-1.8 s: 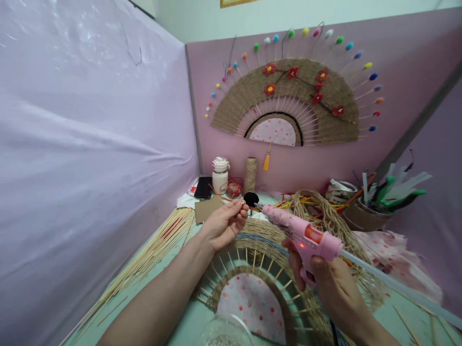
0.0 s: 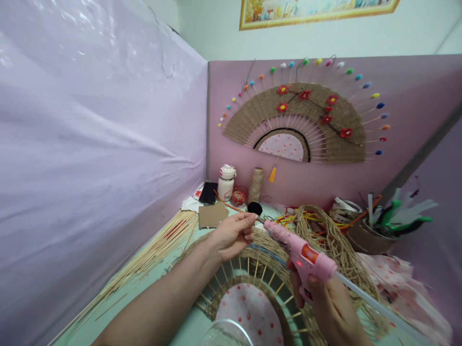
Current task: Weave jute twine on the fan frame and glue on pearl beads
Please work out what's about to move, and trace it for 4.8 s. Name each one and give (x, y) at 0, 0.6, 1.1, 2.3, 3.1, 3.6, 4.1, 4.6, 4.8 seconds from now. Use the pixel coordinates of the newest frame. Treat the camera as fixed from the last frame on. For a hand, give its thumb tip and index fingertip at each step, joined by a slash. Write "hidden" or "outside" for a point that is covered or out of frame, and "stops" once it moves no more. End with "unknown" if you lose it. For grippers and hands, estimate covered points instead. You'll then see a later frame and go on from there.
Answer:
pink hot glue gun: (301, 255) (302, 253) (302, 253) (355, 248) (401, 250) (401, 252) (398, 251) (395, 251) (391, 251)
left hand: (259, 216)/(251, 221) (258, 216)/(252, 221) (257, 216)/(252, 220) (256, 208)/(251, 209) (254, 219)/(248, 218) stops
right hand: (310, 274)/(289, 279) (309, 273)/(290, 283) (308, 274)/(300, 300) (369, 275)/(329, 289) (393, 274)/(345, 256) (399, 284)/(350, 283) (392, 277)/(359, 291) (417, 283)/(354, 293) (415, 284)/(352, 292)

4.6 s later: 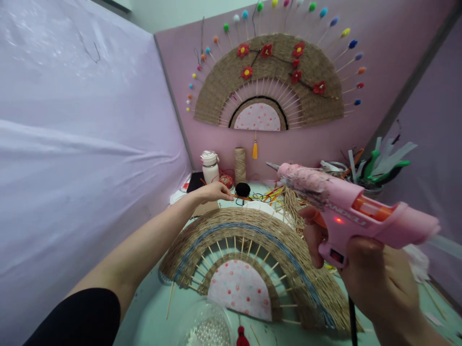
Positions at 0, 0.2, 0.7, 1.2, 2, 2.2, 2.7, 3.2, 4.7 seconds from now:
pink hot glue gun: (344, 207) (342, 207) (339, 208) (337, 208) (330, 206) (320, 206) (305, 208) (290, 213) (280, 218)
small white pearl bead: hidden hidden hidden hidden hidden hidden (222, 183) (229, 188) (228, 190)
left hand: (235, 200)/(232, 201) (235, 201)/(232, 201) (235, 201)/(232, 201) (235, 201)/(232, 201) (213, 179)/(217, 170) (207, 182)/(208, 177) (220, 188)/(221, 183) (225, 192)/(225, 187) (227, 193)/(226, 190)
right hand: (355, 236)/(310, 254) (356, 237)/(309, 254) (351, 236)/(315, 263) (348, 238)/(316, 267) (341, 235)/(308, 258) (328, 232)/(298, 249) (310, 230)/(297, 259) (296, 234)/(288, 262) (286, 236)/(281, 264)

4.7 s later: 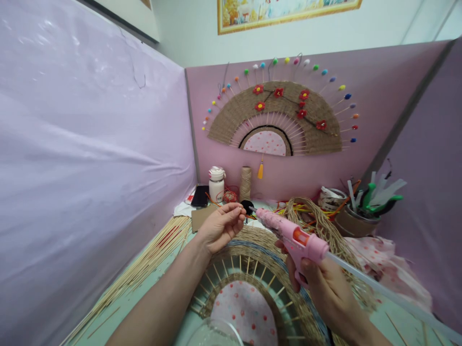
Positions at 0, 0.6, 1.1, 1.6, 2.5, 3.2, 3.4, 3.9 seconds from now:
pink hot glue gun: (293, 238) (288, 240) (288, 239) (287, 240) stops
left hand: (241, 210)/(239, 206) (241, 209)/(241, 210) (243, 209)/(243, 212) stops
right hand: (301, 256)/(294, 285) (295, 259)/(291, 289) (295, 258)/(287, 281) (294, 258)/(285, 279) (294, 258)/(289, 283) (294, 258)/(287, 282) (294, 257)/(288, 279) (292, 257)/(283, 276)

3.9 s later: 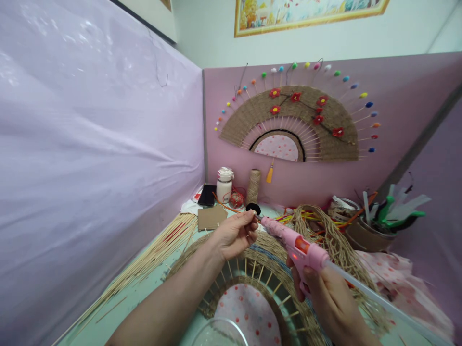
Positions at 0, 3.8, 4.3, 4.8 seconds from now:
pink hot glue gun: (295, 246) (428, 245) (421, 244) (422, 244)
left hand: (254, 211)/(255, 216) (263, 222)/(259, 223) stops
right hand: (305, 265)/(293, 283) (432, 272)/(391, 296) (427, 273)/(385, 295) (447, 273)/(376, 285)

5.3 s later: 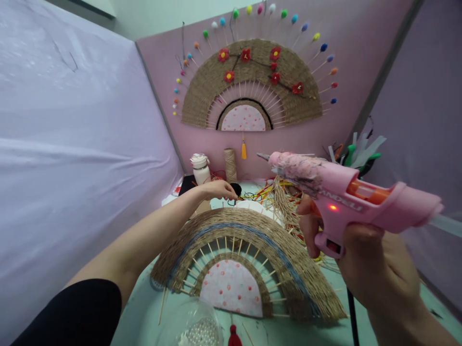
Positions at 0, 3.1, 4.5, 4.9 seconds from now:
pink hot glue gun: (337, 191) hidden hidden (308, 209)
left hand: (238, 198)/(236, 200) outside (186, 267)/(190, 265) (218, 221)/(223, 212)

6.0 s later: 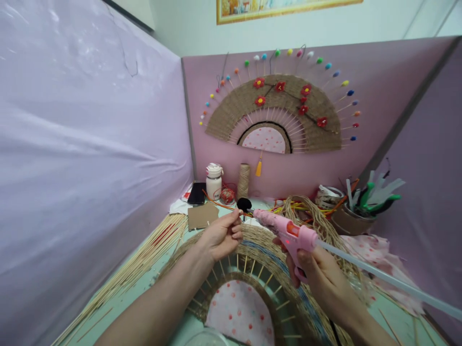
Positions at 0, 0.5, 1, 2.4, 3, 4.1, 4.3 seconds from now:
right hand: (297, 249)/(293, 278) (300, 251)/(293, 278) (296, 250)/(290, 276) (294, 250)/(283, 262) (294, 248)/(283, 258) (292, 250)/(283, 260) (293, 251)/(283, 263)

